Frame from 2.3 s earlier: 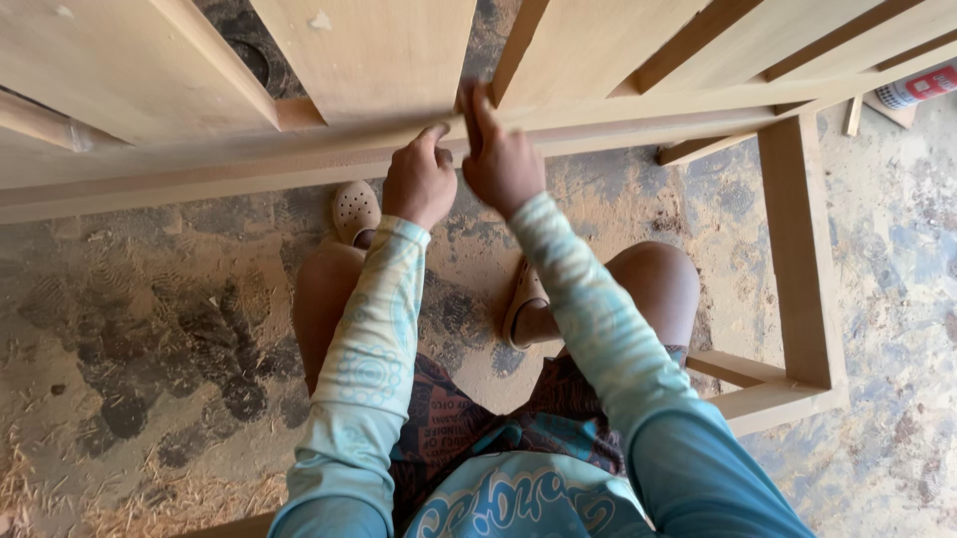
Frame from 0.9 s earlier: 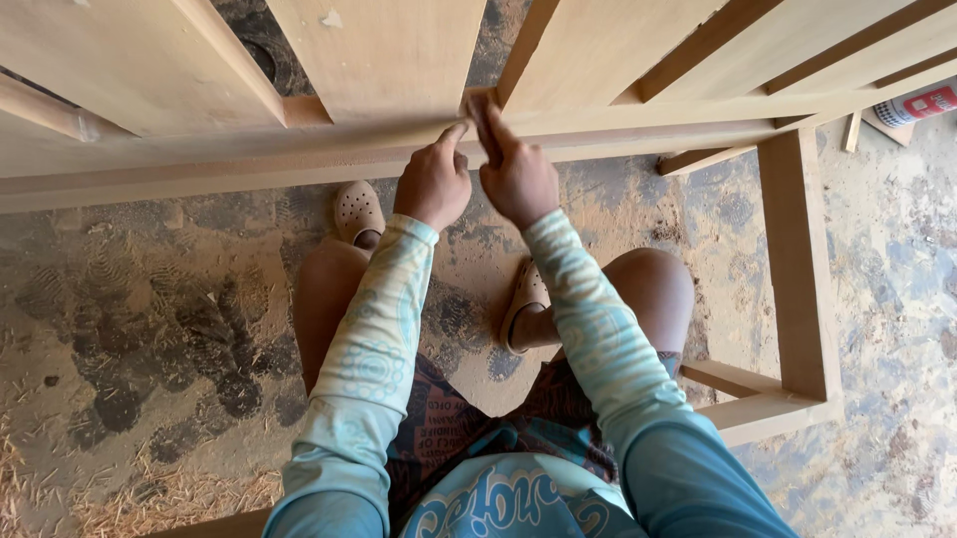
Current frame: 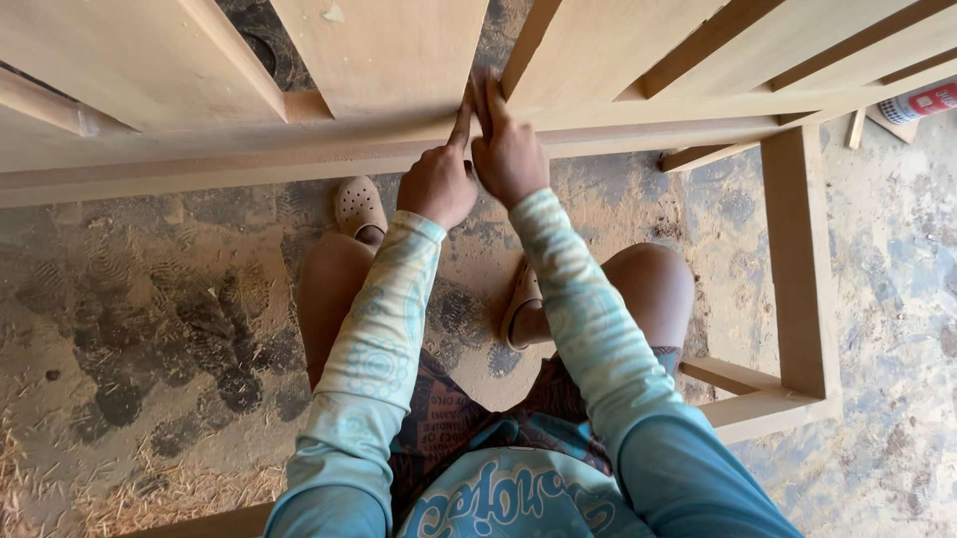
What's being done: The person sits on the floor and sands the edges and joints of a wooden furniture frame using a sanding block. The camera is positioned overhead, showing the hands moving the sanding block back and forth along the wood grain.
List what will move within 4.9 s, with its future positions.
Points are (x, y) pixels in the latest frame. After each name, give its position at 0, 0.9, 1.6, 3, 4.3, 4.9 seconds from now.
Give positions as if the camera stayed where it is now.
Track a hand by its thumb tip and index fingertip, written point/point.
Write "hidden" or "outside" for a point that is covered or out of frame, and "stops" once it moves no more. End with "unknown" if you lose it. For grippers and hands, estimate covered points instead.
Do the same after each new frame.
folded brown sandpaper block: (481, 99) (481, 125) (485, 118) (482, 132) (478, 122) (484, 104)
right hand: (494, 144)/(484, 76) (487, 157)/(495, 87) (496, 156)/(500, 92) (485, 169)/(476, 105) (498, 148)/(501, 84) (498, 144)/(501, 82)

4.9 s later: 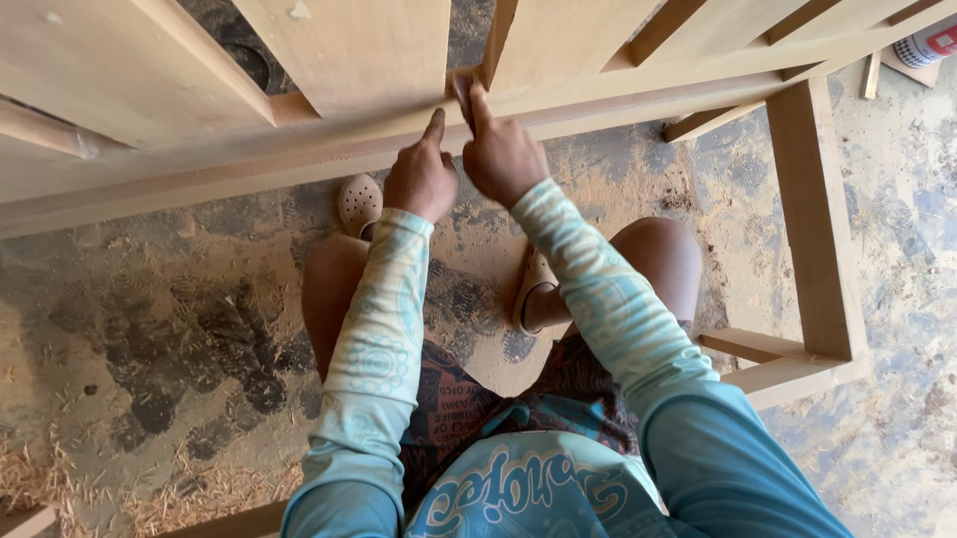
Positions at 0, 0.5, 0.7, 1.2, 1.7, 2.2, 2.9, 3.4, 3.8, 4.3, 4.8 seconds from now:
folded brown sandpaper block: (462, 96) (463, 97) (472, 71) (468, 109) (468, 83) (467, 73) (465, 65) (463, 76) (458, 96) (462, 104) (471, 76)
left hand: (441, 157)/(430, 109) (445, 166)/(437, 118) (442, 161)/(434, 125) (442, 166)/(443, 125) (447, 177)/(454, 135) (449, 167)/(457, 131) (450, 171)/(456, 136) (450, 171)/(457, 129) (437, 170)/(440, 128) (437, 166)/(433, 121) (453, 164)/(454, 140)
right hand: (479, 136)/(478, 73) (481, 134)/(480, 68) (491, 129)/(489, 75) (483, 138)/(483, 75) (481, 132)/(484, 65) (481, 120)/(481, 60) (480, 113)/(479, 55) (478, 118)/(474, 48) (467, 138)/(470, 69) (481, 133)/(470, 56) (473, 137)/(489, 59)

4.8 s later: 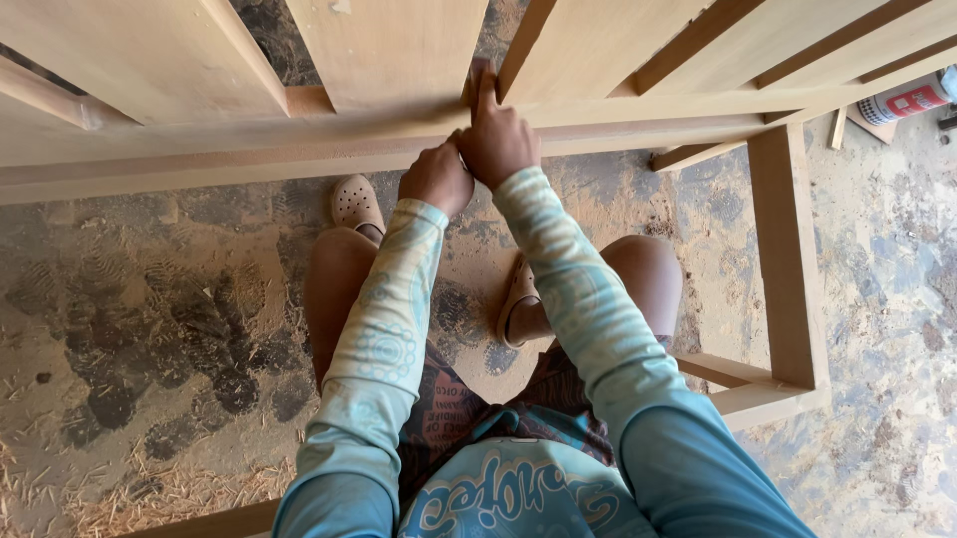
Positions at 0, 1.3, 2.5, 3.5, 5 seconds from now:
folded brown sandpaper block: (477, 82) (491, 110) (475, 71) (474, 78) (482, 105)
left hand: (454, 166)/(456, 143) (503, 131)/(480, 99) (482, 111)/(483, 114) (483, 123)/(484, 108) (495, 124)/(486, 97)
right hand: (476, 141)/(496, 67) (489, 162)/(505, 105) (503, 178)/(510, 115) stops

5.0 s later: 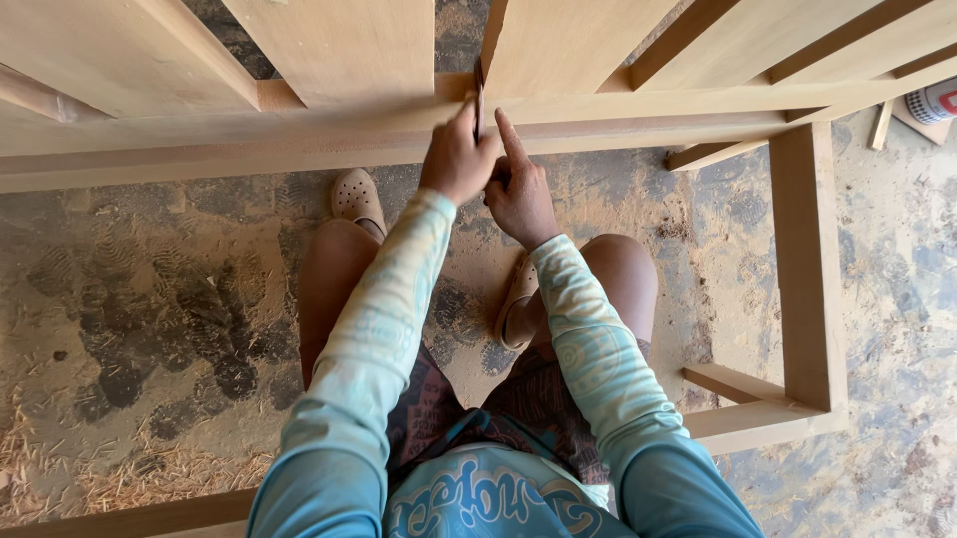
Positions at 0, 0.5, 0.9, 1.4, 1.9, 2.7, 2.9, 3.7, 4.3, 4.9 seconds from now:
folded brown sandpaper block: (478, 99) (480, 85) (479, 119) (473, 73) (477, 103) (476, 83) (484, 173) (534, 189) (513, 152) (505, 97)
left hand: (491, 118)/(483, 91) (490, 117)/(476, 91) (491, 126)/(481, 99) (488, 119)/(480, 111) (489, 122)/(480, 104) (486, 120)/(473, 99) (489, 198)/(481, 184) (485, 133)/(474, 144) (495, 131)/(498, 124) (480, 129)/(492, 82)
right hand: (498, 181)/(505, 106) (498, 179)/(506, 104) (486, 178)/(502, 106) (501, 185)/(507, 108) (493, 179)/(505, 108) (500, 184)/(511, 111) (523, 179)/(526, 134) (532, 174)/(527, 147) (525, 182)/(517, 144) (498, 136)/(510, 86)

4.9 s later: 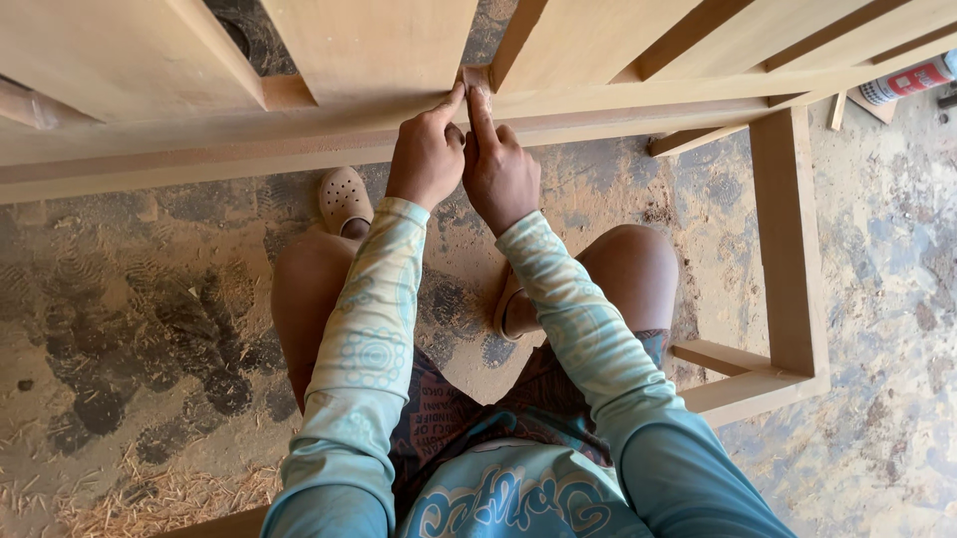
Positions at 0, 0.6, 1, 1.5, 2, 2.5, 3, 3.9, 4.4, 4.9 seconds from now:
folded brown sandpaper block: (476, 87) (480, 74) (478, 81) (479, 58) (478, 84) (476, 52) (472, 85) (471, 48) (464, 80) (498, 183)
left hand: (451, 121)/(461, 72) (448, 118)/(461, 89) (449, 123)/(462, 97) (447, 124)/(460, 97) (449, 124)/(462, 98) (451, 127)/(467, 100) (447, 128)/(459, 93) (452, 132)/(454, 71) (447, 132)/(449, 73) (443, 117)/(436, 72)
right hand: (469, 128)/(481, 75) (482, 109)/(486, 65) (487, 105)/(483, 83) (487, 112)/(488, 66) (487, 110)/(485, 63) (489, 106)/(483, 65) (487, 107)/(479, 67) (485, 99)/(479, 64) (481, 103)/(472, 72) (522, 215)/(504, 193)

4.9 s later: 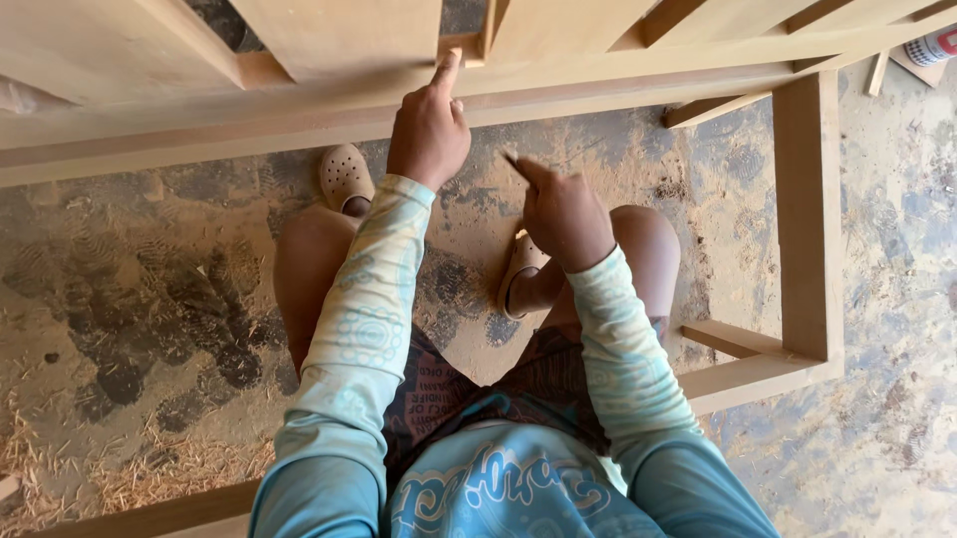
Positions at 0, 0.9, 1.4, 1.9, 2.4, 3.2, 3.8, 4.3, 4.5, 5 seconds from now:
folded brown sandpaper block: (514, 163) (643, 94) (672, 17) (658, 34) outside outside outside (620, 5) outside outside
left hand: (458, 95)/(450, 48) (533, 90)/(524, 49) (576, 58)/(570, 15) (555, 33)/outside (526, 27)/outside (524, 8)/(511, 25) (522, 45)/(482, 24) (521, 170)/(494, 162) (530, 175)/(505, 166) (603, 8)/(604, 0)
right hand: (539, 196)/(521, 173) (643, 114)/(643, 95) (664, 57)/(681, 19) (648, 64)/(676, 11) (630, 47)/outside outside outside (627, 30)/(631, 10) (630, 14)/outside outside

